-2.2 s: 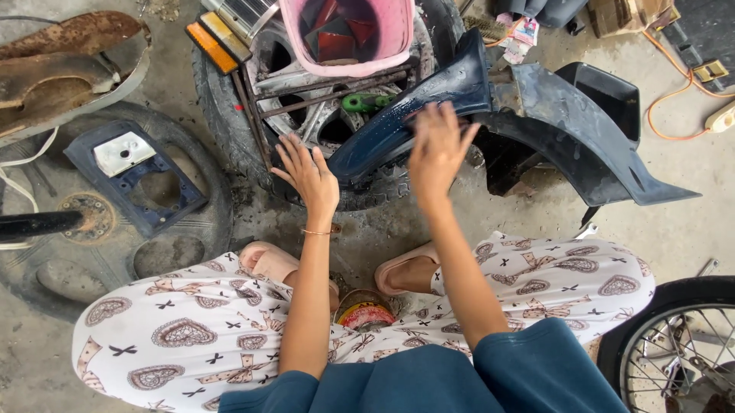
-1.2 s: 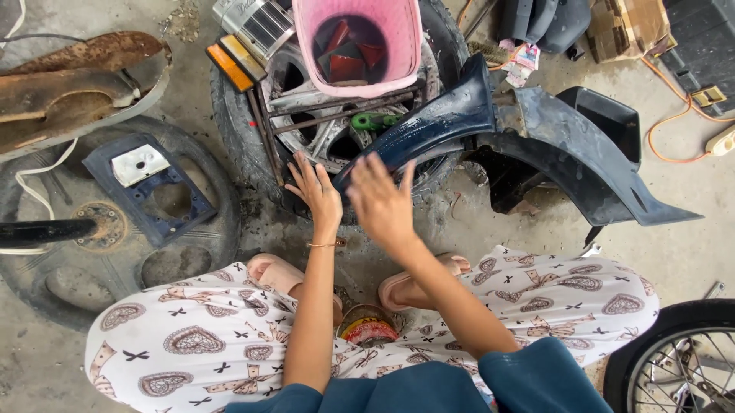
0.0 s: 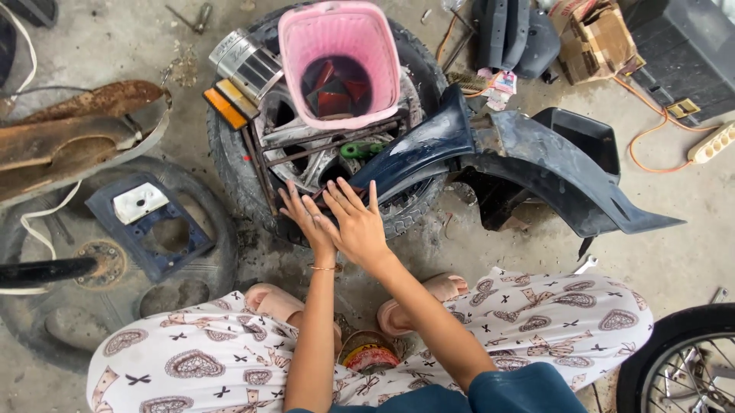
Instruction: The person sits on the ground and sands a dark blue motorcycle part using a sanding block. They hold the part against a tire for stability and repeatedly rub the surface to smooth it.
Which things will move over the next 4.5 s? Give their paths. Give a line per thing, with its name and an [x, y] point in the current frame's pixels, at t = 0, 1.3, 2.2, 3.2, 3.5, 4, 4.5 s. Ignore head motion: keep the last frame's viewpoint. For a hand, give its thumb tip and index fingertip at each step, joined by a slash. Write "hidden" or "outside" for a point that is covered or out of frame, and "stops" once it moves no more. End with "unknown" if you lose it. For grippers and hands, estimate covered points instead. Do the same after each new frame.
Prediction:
small dark red sanding block: [341, 193] [467, 119] [461, 124] [346, 186] [446, 101] [358, 177] [345, 184]
left hand: [312, 194]/[292, 182] [306, 195]/[302, 175] [307, 195]/[302, 175] [305, 196]/[301, 176] [306, 195]/[301, 175] [299, 201]/[284, 184] [310, 194]/[295, 175]
right hand: [315, 217]/[322, 194] [446, 129]/[460, 111] [432, 131]/[448, 115] [324, 220]/[338, 185] [416, 112]/[439, 105] [337, 207]/[349, 175] [316, 223]/[336, 185]

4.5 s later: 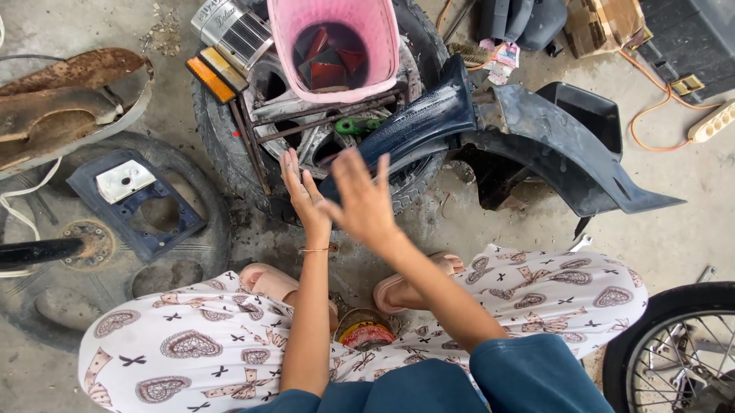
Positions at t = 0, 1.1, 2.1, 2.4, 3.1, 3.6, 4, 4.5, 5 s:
small dark red sanding block: [340, 162] [462, 121] [479, 124] [462, 121] [372, 161] [328, 193] [446, 101] [371, 129] [342, 150]
left hand: [304, 172]/[287, 152] [317, 162]/[301, 143] [319, 164]/[303, 146] [319, 164]/[303, 146] [283, 182]/[297, 139] [265, 183]/[287, 142] [282, 174]/[294, 142] [274, 176]/[286, 145] [264, 185]/[281, 149]
right hand: [310, 203]/[331, 163] [444, 147]/[459, 119] [451, 139]/[480, 120] [436, 143]/[464, 119] [350, 198]/[371, 159] [315, 238]/[325, 191] [425, 113]/[442, 95] [358, 150]/[372, 124] [328, 177]/[341, 146]

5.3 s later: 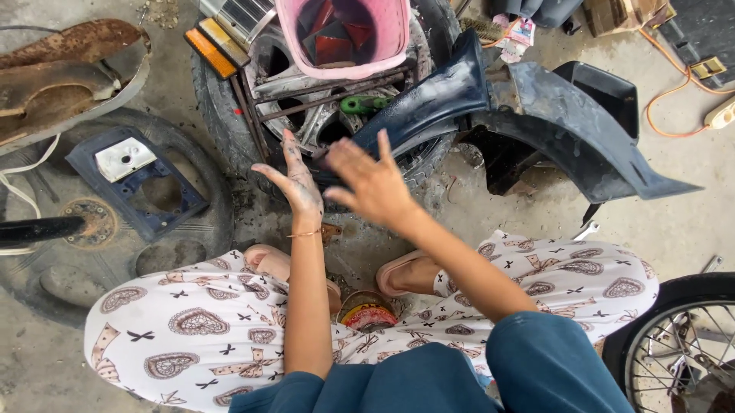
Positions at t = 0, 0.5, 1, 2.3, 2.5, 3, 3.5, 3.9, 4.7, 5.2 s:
small dark red sanding block: [330, 156] [379, 131] [373, 123] [460, 56] [428, 92] [479, 74] [425, 114] [426, 121] [466, 95] [487, 77]
left hand: [259, 169]/[282, 127] [287, 150]/[289, 123] [323, 143]/[300, 126] [343, 140]/[295, 130] [344, 140]/[296, 130] [343, 142]/[297, 130] [342, 141]/[296, 130] [343, 140]/[295, 130] [320, 139]/[294, 132] [320, 141]/[294, 129]
right hand: [320, 197]/[326, 155] [356, 172]/[367, 130] [365, 158]/[368, 119] [421, 75]/[454, 58] [403, 112]/[422, 87] [439, 94]/[480, 67] [392, 136]/[421, 113] [405, 132]/[422, 122] [447, 105]/[465, 96] [455, 88]/[482, 81]

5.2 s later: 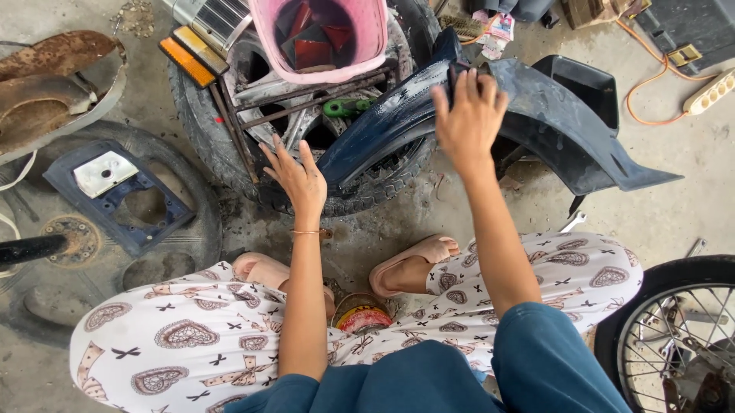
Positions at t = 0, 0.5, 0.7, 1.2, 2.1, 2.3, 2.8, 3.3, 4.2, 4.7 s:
small dark red sanding block: [464, 73] [398, 83] [416, 73] [330, 143] [357, 121] [329, 154] [340, 147] [342, 148] [463, 78] [453, 84]
right hand: [433, 86]/[460, 78] [375, 111]/[396, 80] [393, 96]/[414, 70] [303, 181]/[320, 143] [331, 149]/[352, 117] [315, 183]/[322, 153] [321, 186]/[340, 149] [328, 181]/[345, 149] [445, 91]/[461, 79] [432, 98]/[454, 84]

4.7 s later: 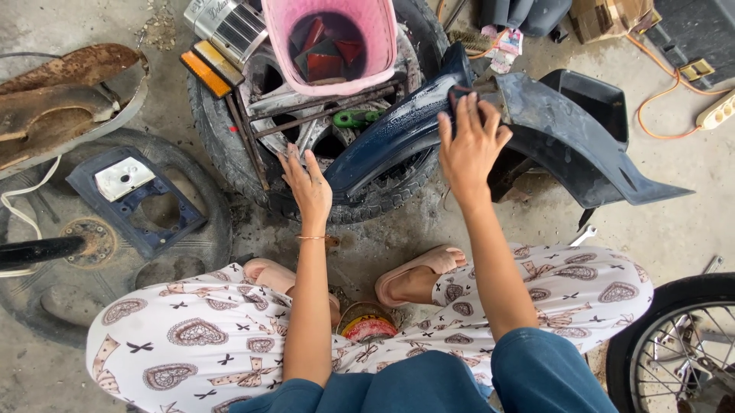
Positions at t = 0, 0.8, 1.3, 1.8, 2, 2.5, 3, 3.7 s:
small dark red sanding block: [462, 99] [443, 97] [400, 108] [350, 145] [401, 98] [328, 168] [332, 175] [376, 153]
right hand: [441, 111]/[462, 98] [431, 114]/[435, 103] [383, 138]/[391, 111] [342, 193]/[347, 150] [388, 122]/[396, 96] [325, 203]/[324, 166] [316, 214]/[321, 179] [387, 171]/[370, 156]

